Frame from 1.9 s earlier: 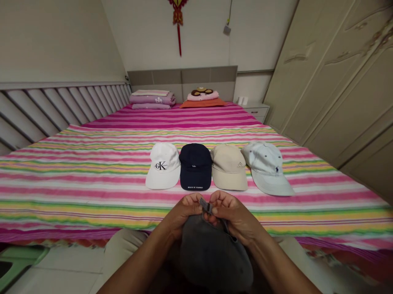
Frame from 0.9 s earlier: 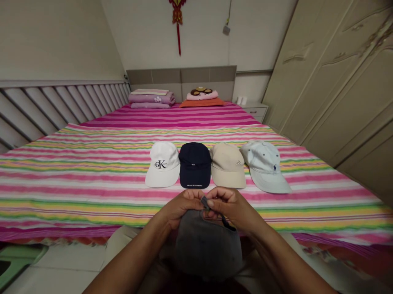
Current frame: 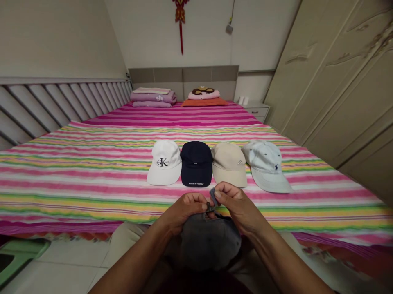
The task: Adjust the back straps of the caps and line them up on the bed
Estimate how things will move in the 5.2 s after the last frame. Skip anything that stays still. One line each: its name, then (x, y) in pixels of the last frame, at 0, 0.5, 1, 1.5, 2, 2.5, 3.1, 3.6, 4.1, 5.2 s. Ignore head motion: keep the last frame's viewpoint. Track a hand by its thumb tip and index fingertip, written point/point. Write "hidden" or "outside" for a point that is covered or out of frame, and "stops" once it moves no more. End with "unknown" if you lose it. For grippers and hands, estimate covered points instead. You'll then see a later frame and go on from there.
gray baseball cap: (210, 242) (212, 246) (210, 247) (208, 247) (208, 247) (203, 242) (197, 239) (207, 246) (206, 247) (205, 241)
left hand: (209, 207)/(208, 206) (212, 213)/(217, 208) (211, 216)/(213, 216) (213, 218)/(216, 220) (214, 221)/(216, 222) (209, 209)/(209, 209) (208, 207)/(207, 206) (206, 208)/(203, 205) (204, 219)/(197, 219) (186, 201)/(196, 206)
right hand: (214, 191)/(215, 196) (215, 189)/(216, 195) (215, 207)/(213, 205) (215, 216)/(213, 208) (213, 203)/(216, 205) (210, 213)/(207, 212) (207, 237)/(203, 237) (209, 216)/(201, 206) (211, 217)/(205, 213) (225, 202)/(228, 211)

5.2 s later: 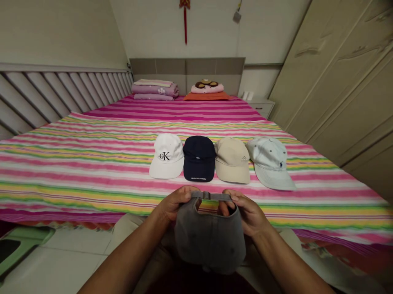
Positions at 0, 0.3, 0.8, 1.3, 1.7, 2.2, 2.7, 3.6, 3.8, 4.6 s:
gray baseball cap: (210, 235) (212, 224) (182, 228) (189, 212) (172, 220) (135, 204) (131, 184) (133, 161) (132, 164) (139, 169)
left hand: (191, 195)/(200, 201) (188, 201)/(199, 201) (169, 178)/(175, 182) (160, 196)/(171, 194) (147, 198)/(154, 190) (111, 185)/(112, 179) (120, 165)/(127, 160) (124, 145)/(123, 139) unknown
right hand: (231, 197)/(234, 206) (232, 183)/(232, 193) (216, 200)/(208, 212) (213, 174)/(207, 179) (192, 180)/(183, 191) (158, 178)/(152, 173) (140, 178)/(140, 176) (143, 162)/(144, 155) (144, 169)/(144, 163) (145, 183)/(143, 178)

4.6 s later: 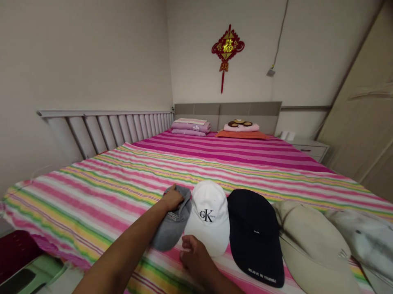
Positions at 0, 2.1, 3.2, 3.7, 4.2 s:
gray baseball cap: (173, 220) (171, 212) stops
left hand: (178, 205)/(179, 206) (161, 279)/(160, 270) (189, 214)/(195, 211) unknown

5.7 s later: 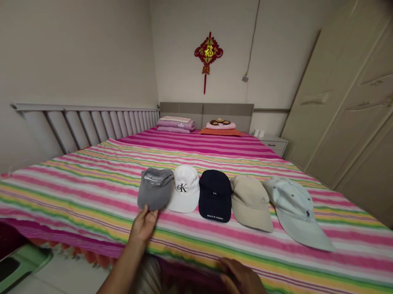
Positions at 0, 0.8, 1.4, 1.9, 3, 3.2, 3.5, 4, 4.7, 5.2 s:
gray baseball cap: (155, 188) (225, 273) (231, 289) outside outside outside outside outside outside outside
left hand: (151, 207)/(149, 197) (191, 241)/(201, 247) (204, 268)/(215, 250) (216, 266)/(226, 261) (224, 265)/(218, 262) (223, 265)/(217, 263) (222, 269)/(215, 264) (222, 267)/(214, 265) (220, 266)/(214, 265) (217, 271)/(214, 269)
right hand: (222, 274)/(216, 260) (231, 279)/(223, 262) (255, 255)/(234, 258) (236, 264)/(234, 271) (232, 271)/(226, 274) (234, 265)/(230, 278) (229, 267)/(221, 259) (233, 258)/(234, 267) (232, 258)/(230, 260) (232, 255)/(229, 265)

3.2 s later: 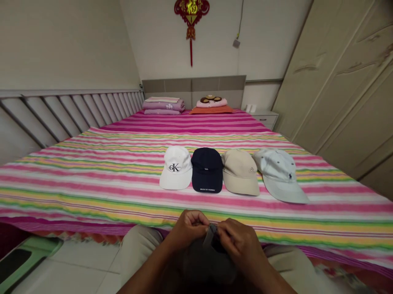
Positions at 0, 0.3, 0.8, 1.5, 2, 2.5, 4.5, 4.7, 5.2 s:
gray baseball cap: (207, 260) (207, 259) (210, 258) (210, 258) (211, 261) (208, 258) (131, 214) (145, 181) (153, 180)
white CK baseball cap: (176, 167) (176, 167) (176, 167) (176, 167) (176, 167) (176, 167) (174, 151) (199, 141) (207, 175)
left hand: (212, 227)/(207, 227) (212, 230)/(206, 227) (211, 229)/(205, 228) (210, 228)/(205, 229) (207, 232)/(205, 231) (195, 222)/(194, 224) (114, 188)/(116, 188) (134, 157)/(140, 159) (169, 176)/(171, 174)
right hand: (221, 226)/(218, 236) (217, 228)/(210, 223) (221, 221)/(222, 227) (220, 220)/(218, 222) (220, 218)/(218, 226) (226, 212)/(227, 225) (181, 165)/(185, 162) (204, 168)/(206, 162) (218, 206)/(215, 205)

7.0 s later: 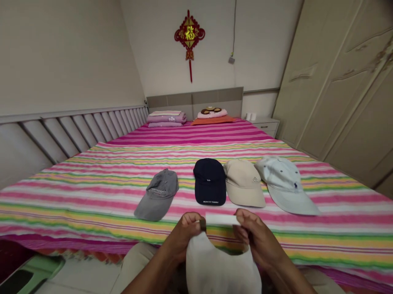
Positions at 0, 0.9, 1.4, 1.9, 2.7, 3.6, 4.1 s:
white CK baseball cap: (222, 263) (207, 246) (159, 182) (158, 191) stops
navy baseball cap: (210, 181) (210, 181) (210, 181) (210, 181) (204, 220) (224, 266) (226, 272)
left hand: (203, 226)/(200, 230) (177, 243)/(179, 245) (150, 174)/(150, 176) unknown
right hand: (235, 215)/(242, 226) (223, 210)/(223, 207) (224, 213)/(222, 214) (221, 201)/(224, 204) (230, 260)/(222, 245) (230, 230)/(235, 239) (227, 230)/(230, 239)

